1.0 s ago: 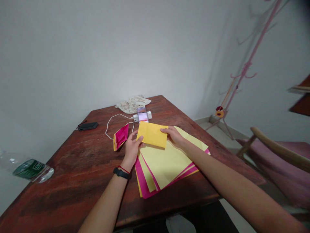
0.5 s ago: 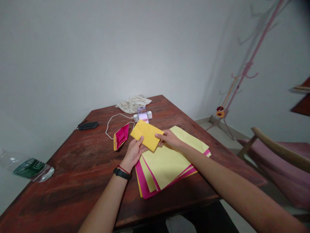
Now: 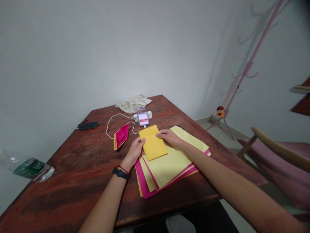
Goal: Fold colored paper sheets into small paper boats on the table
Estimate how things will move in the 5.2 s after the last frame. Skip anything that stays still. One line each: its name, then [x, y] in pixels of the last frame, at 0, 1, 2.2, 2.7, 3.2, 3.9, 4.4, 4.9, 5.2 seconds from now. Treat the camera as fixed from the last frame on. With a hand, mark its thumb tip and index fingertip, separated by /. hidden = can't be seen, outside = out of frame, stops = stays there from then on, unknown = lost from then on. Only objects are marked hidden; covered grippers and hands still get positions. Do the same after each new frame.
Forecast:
folded golden yellow paper: [153, 142] [155, 141] [156, 137] [146, 133] [136, 131] [142, 130] [149, 133] [151, 134] [149, 133]
left hand: [148, 139]/[148, 138] [149, 140]/[145, 134] [150, 147]/[149, 134] [141, 137]/[141, 134] [134, 137]/[134, 133] [143, 138]/[142, 134] [154, 143]/[155, 140] [157, 146]/[162, 150] [155, 144]/[160, 148]
right hand: [155, 136]/[158, 139] [156, 135]/[155, 136] [159, 128]/[156, 130] [156, 133]/[155, 134] [155, 139]/[155, 122] [153, 135]/[157, 138] [156, 132]/[164, 129] [158, 130]/[166, 123] [156, 132]/[158, 126]

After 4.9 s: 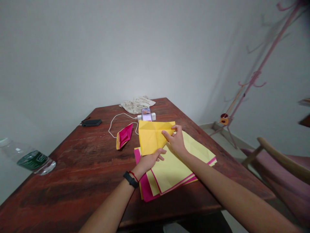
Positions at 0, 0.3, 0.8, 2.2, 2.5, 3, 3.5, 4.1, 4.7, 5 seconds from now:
folded golden yellow paper: [155, 136] [153, 134] [164, 130] [158, 134] [158, 135] [157, 134] stops
left hand: [161, 148]/[165, 153] [158, 146]/[163, 150] [160, 150]/[158, 139] [155, 148]/[156, 147] stops
right hand: [163, 132]/[171, 126] [161, 134]/[163, 129] [165, 133]/[165, 128] [160, 142]/[157, 133] [160, 140]/[158, 132] [159, 144]/[156, 133] [158, 144]/[154, 136] stops

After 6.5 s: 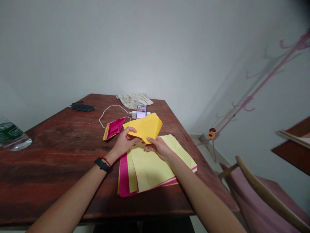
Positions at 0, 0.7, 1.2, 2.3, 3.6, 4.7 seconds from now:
left hand: [141, 140]/[137, 134] [139, 142]/[140, 141] [141, 144]/[141, 143] [145, 154]/[147, 146] [142, 143]/[138, 141] [140, 148]/[141, 146]
right hand: [146, 139]/[144, 137] [160, 128]/[151, 127] [150, 136]/[149, 133] [151, 134]/[150, 133] [147, 137]/[147, 136] [151, 134]/[150, 134]

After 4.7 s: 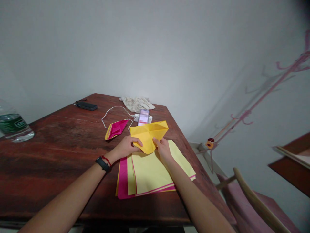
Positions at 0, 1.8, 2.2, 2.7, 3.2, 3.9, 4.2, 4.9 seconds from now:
left hand: [141, 150]/[142, 148] [143, 146]/[140, 135] [143, 142]/[135, 127] [147, 150]/[146, 138] [147, 161]/[149, 145] [148, 154]/[149, 143] stops

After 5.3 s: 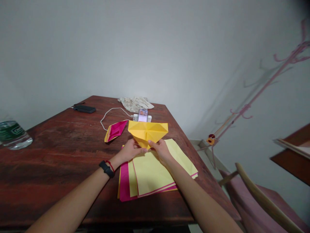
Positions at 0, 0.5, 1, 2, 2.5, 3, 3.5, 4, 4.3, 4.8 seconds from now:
left hand: [149, 151]/[149, 142] [149, 149]/[147, 143] [146, 143]/[143, 137] [143, 140]/[141, 136] [137, 136]/[133, 126] [137, 137]/[133, 129] [138, 141]/[137, 132] [138, 142]/[139, 133] [138, 140]/[139, 137] [137, 139]/[137, 133]

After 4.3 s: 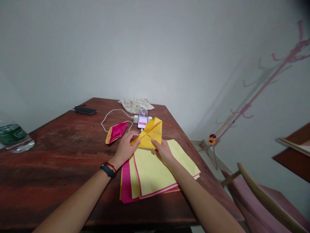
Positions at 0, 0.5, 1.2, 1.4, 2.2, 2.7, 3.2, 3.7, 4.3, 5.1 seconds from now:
folded golden yellow paper: [150, 135] [148, 136] [148, 136] [148, 136] [148, 137] [148, 136] [147, 137] [146, 140] stops
left hand: [139, 141]/[140, 138] [138, 140]/[138, 134] [137, 141]/[140, 136] [137, 141]/[140, 136] [137, 142]/[139, 137] [140, 144]/[140, 143] [142, 140]/[142, 142] [145, 145]/[141, 138] [145, 145]/[142, 138] [146, 147]/[144, 140]
right hand: [151, 139]/[151, 142] [150, 140]/[150, 143] [149, 141]/[149, 144] [149, 141]/[149, 144] [149, 141]/[149, 144] [149, 141]/[148, 143] [149, 142]/[148, 144] [148, 144]/[146, 140] [148, 143]/[148, 138] [150, 141]/[148, 137]

